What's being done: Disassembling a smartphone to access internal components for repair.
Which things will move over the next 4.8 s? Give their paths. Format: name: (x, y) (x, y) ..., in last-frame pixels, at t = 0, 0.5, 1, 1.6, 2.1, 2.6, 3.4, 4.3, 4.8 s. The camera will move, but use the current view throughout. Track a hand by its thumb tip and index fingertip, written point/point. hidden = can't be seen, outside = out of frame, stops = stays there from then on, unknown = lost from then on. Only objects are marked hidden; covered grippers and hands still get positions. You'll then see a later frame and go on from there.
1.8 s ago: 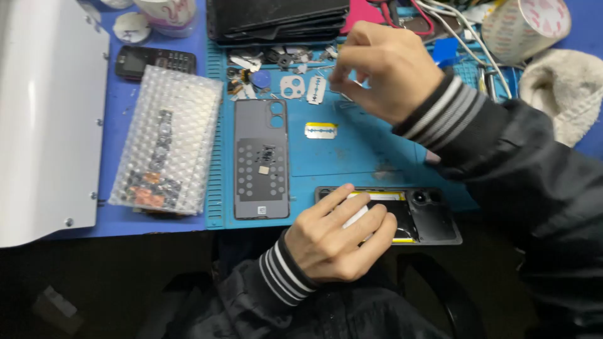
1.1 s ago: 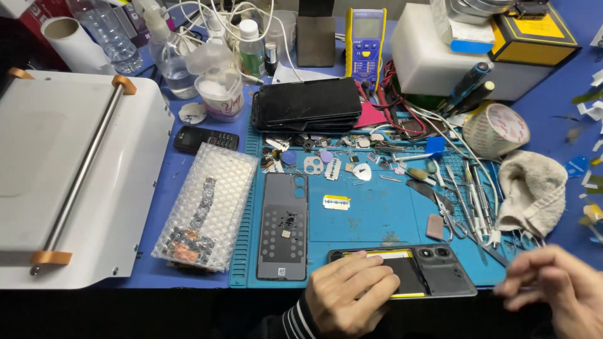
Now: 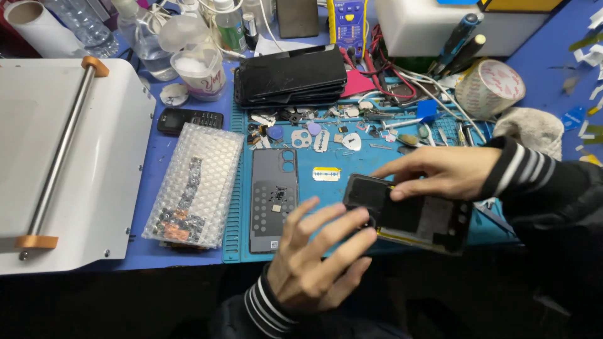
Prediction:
smartphone body with yellow-edged battery: (408, 216) (382, 222) (381, 226) (382, 229) (390, 246) (387, 241) (377, 214) (380, 225) (380, 225)
black plastic phone midframe: (398, 213) (372, 223) (373, 228) (378, 228) (389, 246) (386, 237) (384, 216) (410, 281) (399, 280)
black speaker module with foil tab: hidden hidden (426, 236) hidden hidden hidden (414, 222) (430, 240) (430, 240)
left hand: (369, 258)/(373, 230) (349, 251)/(339, 184) (338, 254)/(343, 186) (343, 248)/(345, 187) (340, 248)/(342, 245) (337, 241)/(327, 235) (343, 239)/(348, 187) (335, 274)/(332, 266) (325, 265)/(324, 265)
right hand: (398, 196)/(371, 182) (384, 210)/(369, 193) (423, 265)/(400, 196) (421, 266)/(404, 206) (437, 279)/(425, 255) (430, 273)/(418, 240) (418, 245)/(416, 178) (466, 301)/(467, 273) (480, 302)/(469, 286)

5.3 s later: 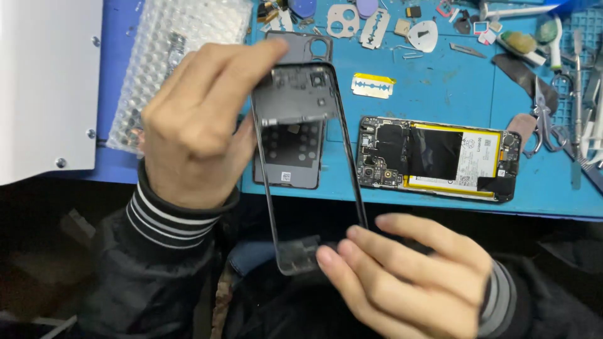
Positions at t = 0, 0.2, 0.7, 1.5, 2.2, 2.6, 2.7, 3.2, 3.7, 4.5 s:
black plastic phone midframe: (309, 168) (291, 116) (283, 102) (304, 100) stops
left hand: (252, 85)/(276, 41) (216, 69)/(230, 25) (197, 124)/(191, 113) (376, 183)/(380, 177) (446, 191)/(450, 162) (459, 196)/(471, 176) (451, 208)/(478, 190) (487, 217)/(496, 189) (487, 214)/(516, 197) (525, 232)/(547, 215)
right hand: (336, 258)/(329, 259) (297, 200)/(294, 203) (281, 176)/(274, 174) (545, 171)/(558, 160) (586, 145)/outside outside (602, 133)/outside (594, 138)/outside (594, 138)/outside outside

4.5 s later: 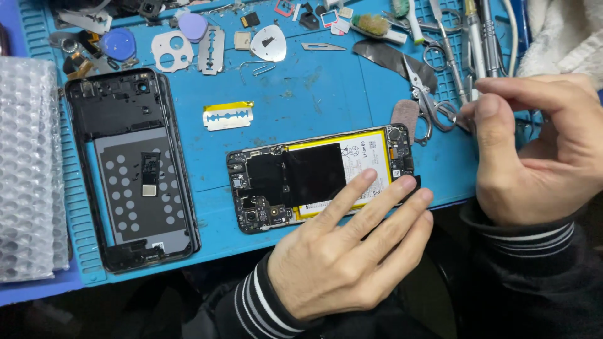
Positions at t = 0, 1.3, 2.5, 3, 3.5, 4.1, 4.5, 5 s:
smartphone body with yellow-edged battery: (322, 178) (325, 173) (324, 186) (317, 188) (302, 191) (300, 195) (304, 195) (305, 195)
small pink sanding block: (404, 116) (417, 110) outside outside hidden hidden hidden hidden
slim metal pry tool: (452, 61) (452, 61) (452, 61) (446, 77) (553, 169) (485, 118) (464, 125) (458, 135)
left hand: (410, 238)/(423, 215) (382, 229)/(382, 223) (376, 223)/(378, 207) (388, 232)/(398, 220) (376, 236)/(382, 221) (373, 213)/(373, 216) (363, 205)/(370, 209) (363, 200)/(368, 206)
right hand: (489, 93)/(495, 87) (428, 138)/(413, 112) (561, 22)/(581, 8) (453, 83)/(487, 77) (554, 161)/(494, 170) (454, 130)/(437, 147) (453, 134)/(464, 104) (445, 144)/(455, 116)

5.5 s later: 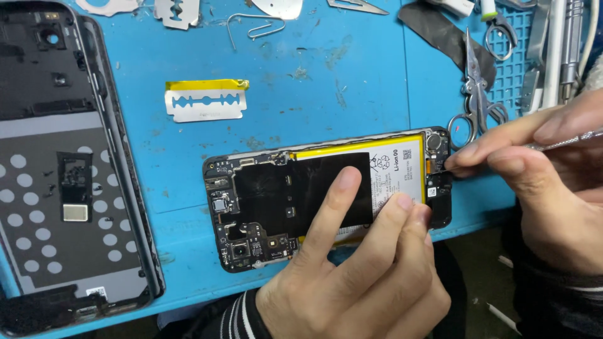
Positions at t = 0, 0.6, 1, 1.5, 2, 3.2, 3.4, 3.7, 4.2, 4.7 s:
smartphone body with yellow-edged battery: (328, 199) (328, 202) (331, 200) (344, 192) (335, 198) (351, 223) (357, 223) (365, 231) (364, 241) (352, 258)
slim metal pry tool: (551, 147) (550, 141) (548, 146) (522, 222) (514, 224) (497, 294) (510, 274) (530, 242) (520, 231) outside
black speaker module with foil tab: (439, 206) (439, 206) (439, 206) (439, 206) (439, 206) (439, 206) (439, 206) (439, 206) (461, 201) (595, 165)
left hand: (413, 222)/(422, 244) (415, 232)/(423, 249) (416, 224)/(418, 255) (429, 237)/(435, 219) (425, 232)/(433, 223) (435, 244)/(440, 242) (437, 245)/(444, 245) (440, 253)/(450, 246) (440, 262)/(445, 254) (438, 266)/(435, 264)
right hand: (513, 150)/(546, 120) (506, 146)/(541, 114) (506, 155)/(540, 122) (546, 222)/(566, 213) (513, 233)/(563, 226) (471, 304)/(494, 310) (545, 236)/(598, 231) (446, 243)/(485, 166) (458, 232)/(496, 172) outside/(534, 136)

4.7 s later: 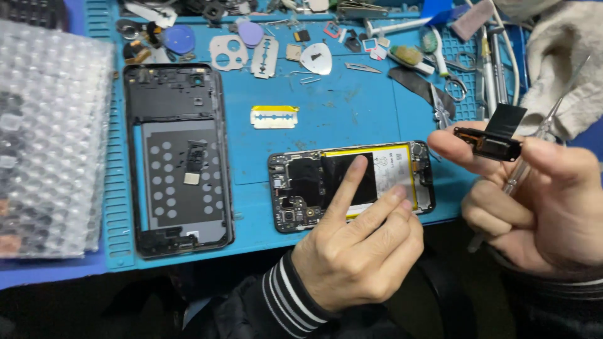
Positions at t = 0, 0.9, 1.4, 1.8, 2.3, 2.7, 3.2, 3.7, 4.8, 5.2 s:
smartphone body with yellow-edged battery: (351, 186) (312, 188) (344, 190) (381, 179) (394, 175) (383, 185) (383, 185) (383, 185) (340, 182) (338, 187)
slim metal pry tool: (520, 169) (201, 77) (409, 145) (538, 188) (545, 200) (499, 196) (488, 178) (484, 182) (493, 157) (496, 150)
black speaker module with foil tab: (490, 142) (171, 98) (159, 95) stops
left hand: (416, 222)/(413, 220) (404, 229)/(401, 231) (413, 224)/(412, 227) (433, 220)/(440, 208) (433, 220)/(445, 209) (446, 258)/(459, 258) (372, 213)/(359, 159) (399, 205)/(367, 179) (320, 224)/(303, 175) (347, 229)/(313, 176)
right hand: (539, 147)/(456, 131) (199, 111)/(144, 57) (562, 85)/(518, 46) outside/(554, 177) (514, 192)/(536, 177) (509, 195)/(517, 186) (519, 175)/(495, 164) (509, 181)/(499, 170) unknown

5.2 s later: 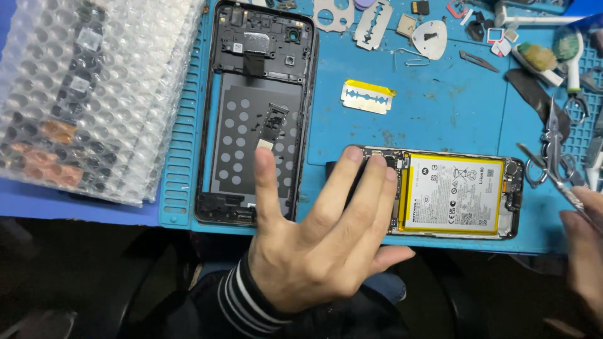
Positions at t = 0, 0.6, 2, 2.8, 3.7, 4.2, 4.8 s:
smartphone body with yellow-edged battery: (432, 193) (415, 204) (443, 216) (432, 222) (399, 181) (400, 188) (391, 200)
left hand: (417, 239)/(395, 173) (408, 241)/(391, 180) (411, 244)/(398, 180) (414, 243)/(386, 187) (391, 218)/(369, 186) (391, 217)/(369, 187) (393, 217)/(370, 176)
right hand: (570, 215)/(570, 190) (426, 179)/(432, 162) (408, 159)/(426, 144) (392, 145)/(409, 93) (417, 160)/(422, 136) (410, 157)/(411, 115) (402, 139)/(412, 120)

